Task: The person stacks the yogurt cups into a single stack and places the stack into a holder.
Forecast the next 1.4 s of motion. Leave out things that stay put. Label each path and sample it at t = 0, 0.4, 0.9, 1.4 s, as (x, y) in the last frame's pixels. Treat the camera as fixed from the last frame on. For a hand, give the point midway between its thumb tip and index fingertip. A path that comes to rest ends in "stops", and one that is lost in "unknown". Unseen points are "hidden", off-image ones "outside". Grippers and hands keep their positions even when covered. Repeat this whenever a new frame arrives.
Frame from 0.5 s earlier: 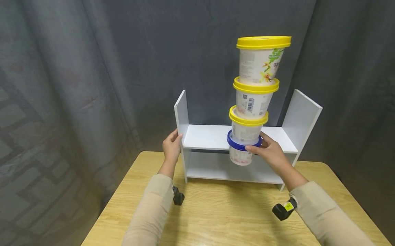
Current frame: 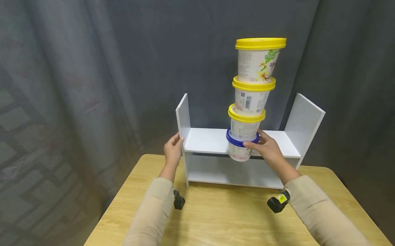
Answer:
left hand: (183, 135) (179, 141) (177, 147) (177, 147)

